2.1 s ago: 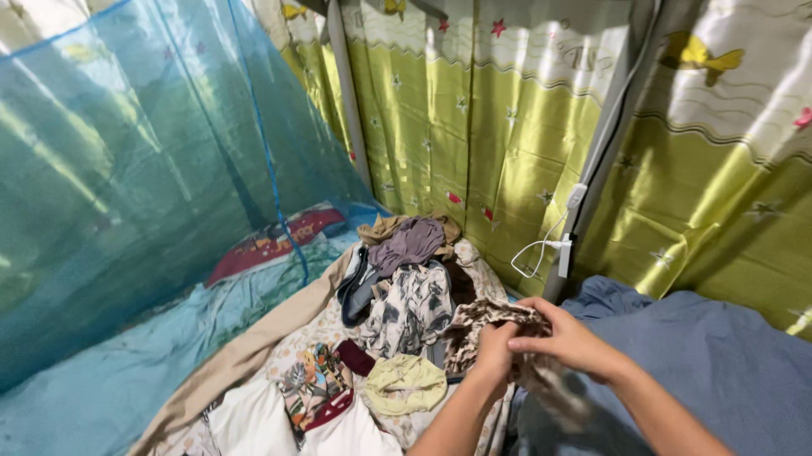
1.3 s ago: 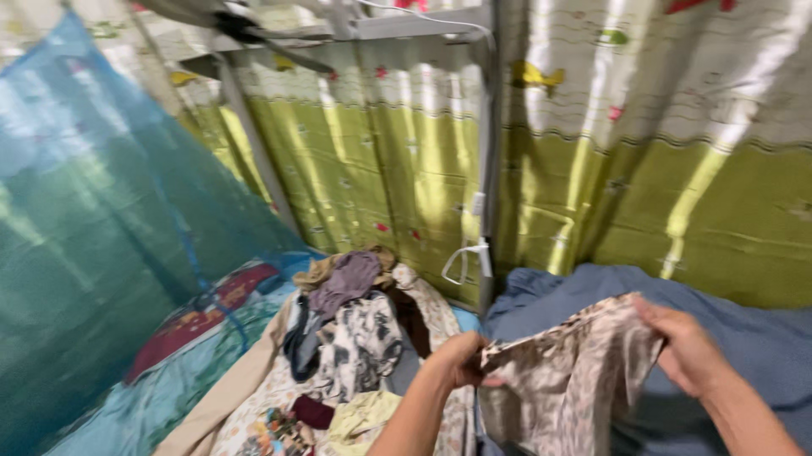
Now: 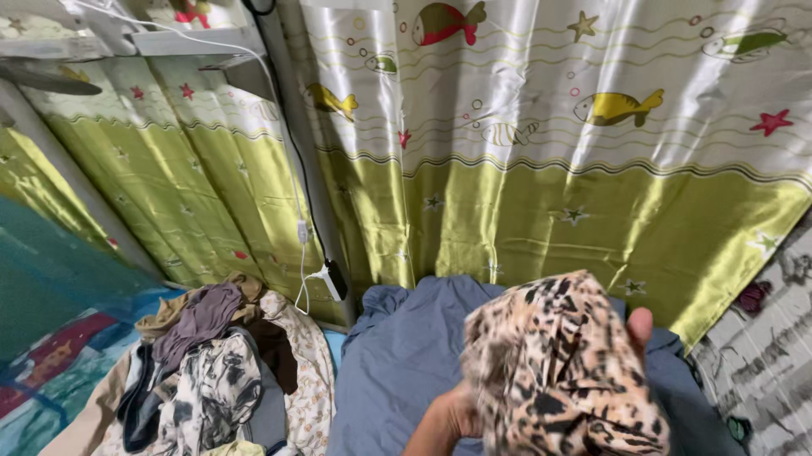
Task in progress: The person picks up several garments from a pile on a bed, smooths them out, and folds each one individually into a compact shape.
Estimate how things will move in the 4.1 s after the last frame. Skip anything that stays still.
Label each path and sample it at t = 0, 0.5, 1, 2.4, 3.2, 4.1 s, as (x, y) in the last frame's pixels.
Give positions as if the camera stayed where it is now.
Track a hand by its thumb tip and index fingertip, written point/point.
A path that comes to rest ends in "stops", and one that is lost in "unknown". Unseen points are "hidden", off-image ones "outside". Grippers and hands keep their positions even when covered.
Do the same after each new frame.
leopard-print shorts: (565, 367) (494, 399) (407, 338) (448, 332) (492, 351) (464, 374)
left hand: (523, 388)/(537, 382) (463, 419)/(468, 414) (405, 300)/(403, 286) (417, 275)/(411, 268) (502, 294)/(491, 272) (411, 360)/(397, 346)
right hand: (583, 423)/(581, 413) (575, 441)/(572, 426) (458, 380)/(468, 368) (571, 305)/(572, 310) (526, 319)/(523, 277) (533, 429)/(526, 423)

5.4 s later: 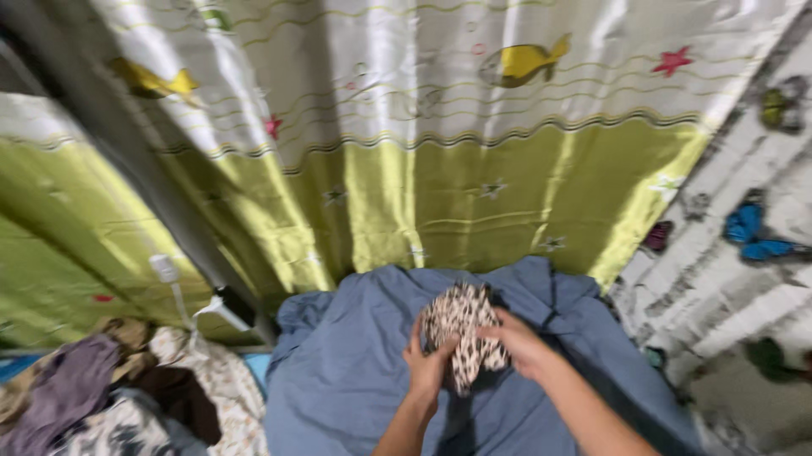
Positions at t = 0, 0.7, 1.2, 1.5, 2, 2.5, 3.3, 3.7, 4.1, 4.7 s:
leopard-print shorts: (464, 332) (552, 312) (565, 327) stops
black and cream tie-dye shorts: (108, 431) (108, 431) (108, 431) (108, 431) outside outside outside outside outside (268, 376)
left hand: (458, 341)/(427, 318) (544, 350)/(521, 309) (366, 373)/(341, 332) (214, 454)/(179, 416) outside outside outside outside outside (245, 345)/(230, 308)
right hand: (480, 330)/(477, 315) (560, 335)/(566, 310) (414, 357)/(404, 318) (259, 433)/(243, 387) (153, 452)/(152, 414) (158, 455)/outside (72, 442)/(73, 444) outside (2, 355)/(24, 342) (273, 280)/(260, 300)

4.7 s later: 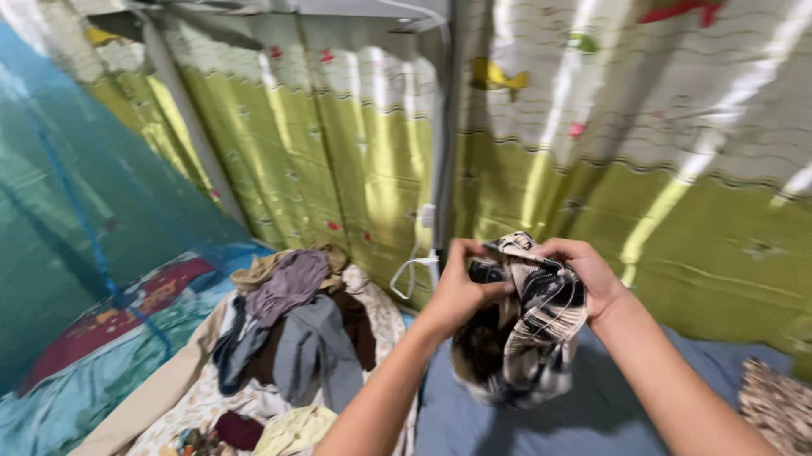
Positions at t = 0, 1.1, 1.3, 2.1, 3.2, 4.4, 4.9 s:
black and cream tie-dye shorts: (520, 317) (685, 430) (695, 383) (658, 391) (625, 336) (630, 347) (654, 377)
left hand: (508, 288)/(494, 259) (568, 286)/(596, 307) (623, 355)/(605, 361) (599, 345)/(586, 311) (586, 243)/(582, 234) (594, 221)/(591, 236) (628, 310)/(642, 310)
right hand: (540, 251)/(523, 261) outside/(680, 443) outside (730, 401)/(733, 388) (746, 383)/(750, 374) (648, 389)/(658, 367) (669, 311)/(669, 299)

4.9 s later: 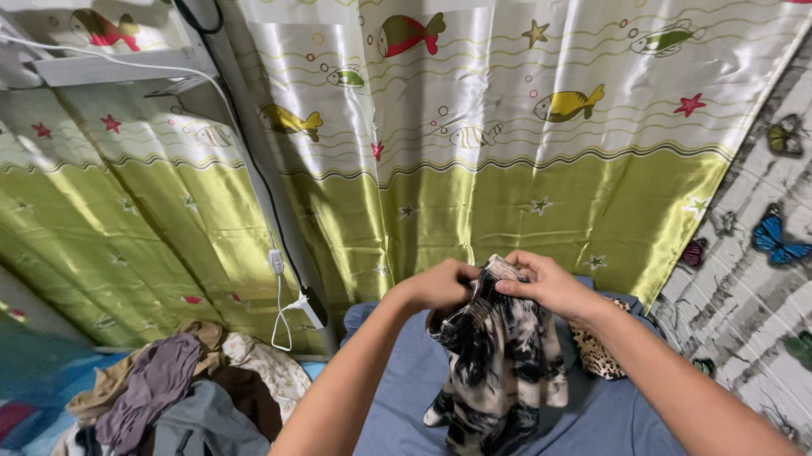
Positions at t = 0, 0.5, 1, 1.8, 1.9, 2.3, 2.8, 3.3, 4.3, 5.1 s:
black and cream tie-dye shorts: (497, 355) (490, 331) (500, 351) (473, 360) (479, 360) (503, 358) (507, 364) (615, 302) (625, 338) (625, 338)
left hand: (472, 297)/(485, 292) (471, 282)/(474, 241) (419, 319)/(392, 293) (421, 340)/(397, 316) (435, 331)/(410, 310) (487, 343)/(464, 318) (501, 366)/(503, 362) (606, 327)/(601, 303) (384, 404)/(361, 373) outside
right hand: (500, 289)/(499, 277) (514, 370)/(496, 332) (547, 302)/(550, 294) (507, 337)/(508, 324) (475, 351)/(478, 334) (519, 353)/(516, 342) (524, 365)/(526, 372) (655, 301)/(644, 292) (405, 369)/(397, 328) outside

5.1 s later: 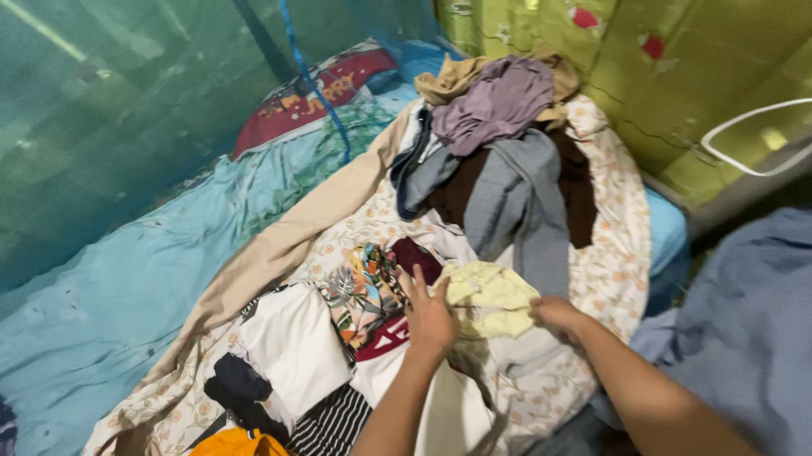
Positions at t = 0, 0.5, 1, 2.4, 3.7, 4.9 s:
pale yellow underwear: (488, 301) (515, 300) outside outside hidden outside
left hand: (451, 317)/(446, 277) (485, 295)/(474, 261) outside outside outside outside
right hand: (527, 312)/(525, 305) (521, 279)/(507, 270) outside outside outside outside

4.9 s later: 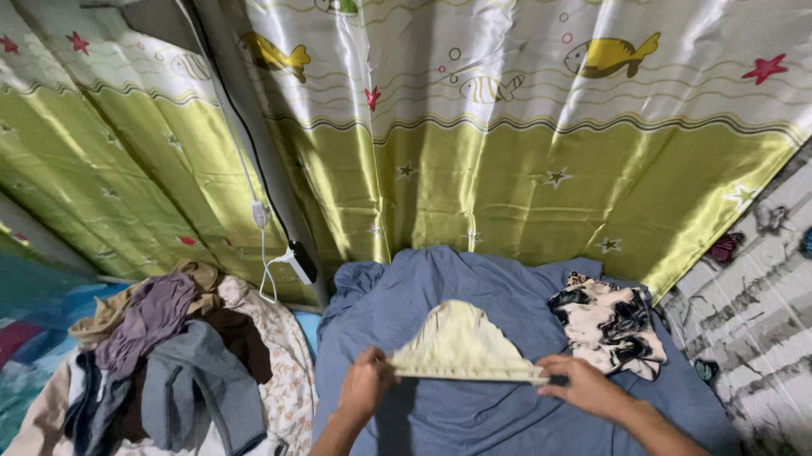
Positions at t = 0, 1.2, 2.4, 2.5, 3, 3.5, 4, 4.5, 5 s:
pale yellow underwear: (462, 347) (472, 348) (526, 344) (534, 330) (501, 300) (441, 282) (414, 286) (421, 313) (429, 298)
left hand: (396, 378)/(392, 365) (444, 353)/(449, 338) (504, 319)/(488, 311) (503, 322)/(504, 307) (479, 325)/(469, 325) (428, 290)/(416, 264) (388, 274)/(406, 273) (413, 322)/(415, 290) (427, 297)/(426, 280)
right hand: (542, 393)/(540, 377) (492, 348)/(492, 351) (526, 350)/(534, 351) (544, 326)/(543, 332) (519, 309)/(506, 288) (427, 333)/(440, 282) (446, 301)/(439, 299) (422, 318)/(420, 298) (433, 313)/(439, 304)

